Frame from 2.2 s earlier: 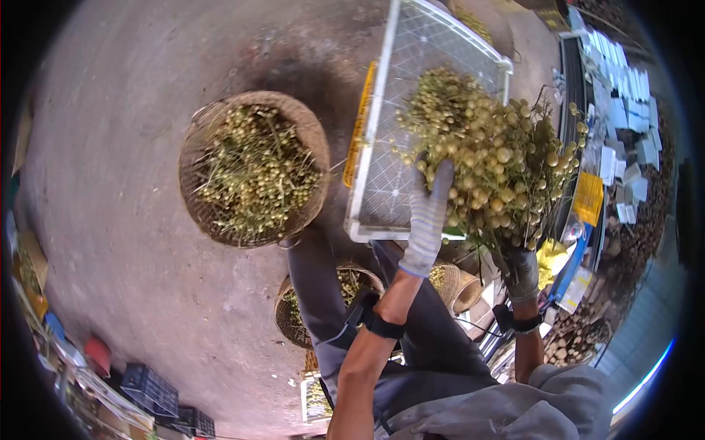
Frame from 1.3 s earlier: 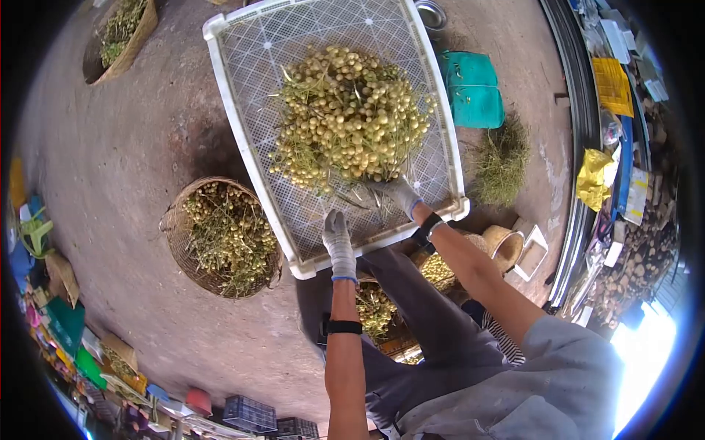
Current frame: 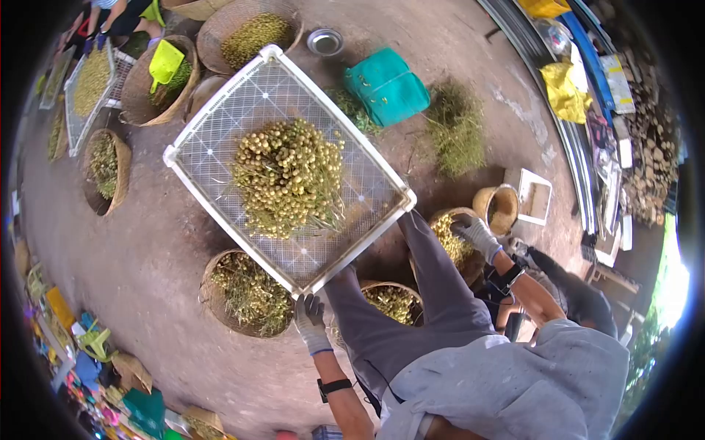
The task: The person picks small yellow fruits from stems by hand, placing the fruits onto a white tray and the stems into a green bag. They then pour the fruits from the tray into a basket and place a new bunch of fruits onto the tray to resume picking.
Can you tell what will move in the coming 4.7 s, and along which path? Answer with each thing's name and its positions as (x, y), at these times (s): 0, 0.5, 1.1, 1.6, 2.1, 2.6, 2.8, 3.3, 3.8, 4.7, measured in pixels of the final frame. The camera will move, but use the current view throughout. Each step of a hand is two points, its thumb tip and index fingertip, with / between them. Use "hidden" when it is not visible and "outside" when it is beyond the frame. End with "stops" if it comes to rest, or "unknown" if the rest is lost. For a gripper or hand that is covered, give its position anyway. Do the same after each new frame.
left hand: (298, 300)/(301, 295) (370, 287)/(373, 279) (402, 257)/(400, 250) (470, 205)/(467, 217) (465, 213)/(462, 217) (461, 183)/(457, 181) (467, 120)/(464, 119) (479, 68)/(478, 69) (493, 95)/(493, 95) (328, 136)/(328, 138)
right hand: (451, 229)/(450, 220) (489, 169)/(487, 161) (484, 98)/(475, 91) (475, 90)/(468, 86) (479, 96)/(476, 91) (412, 37)/(407, 30) (379, 4)/(375, 2) outside outside (328, 40)/(322, 43)

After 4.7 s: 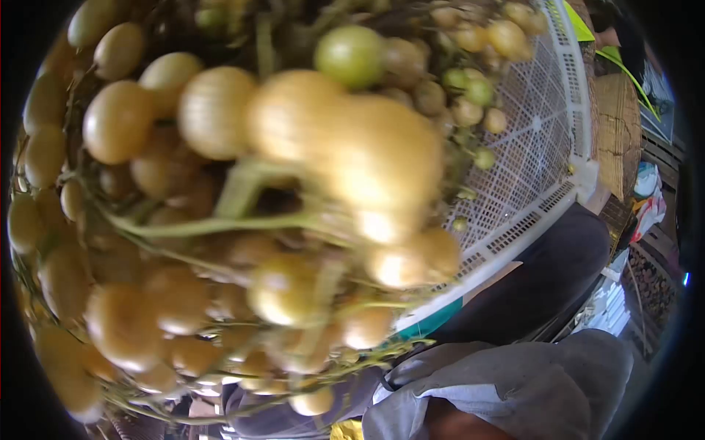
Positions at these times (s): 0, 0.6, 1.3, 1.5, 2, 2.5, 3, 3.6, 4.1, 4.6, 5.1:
small steel bowl: hidden hidden hidden hidden hidden hidden hidden hidden (591, 246) (580, 129) (625, 271)
left hand: (375, 263)/(368, 259) (384, 358)/(377, 352) (410, 312)/(402, 306) (408, 295)/(403, 285) (417, 205)/(415, 191) (452, 243)/(447, 226) (618, 260)/(637, 229) (501, 357)/(512, 340) (442, 354)/(450, 350) (402, 376)/(407, 373) (387, 349)/(373, 348)
right hand: (559, 306)/(556, 290) (579, 271)/(580, 257) (455, 292)/(444, 289) (542, 264)/(538, 247) (574, 263)/(572, 253) (525, 250)/(524, 243) (522, 239)/(522, 236) (507, 236)/(506, 234) (592, 263)/(589, 257) (607, 148)/(599, 140) (560, 350)/(586, 288)

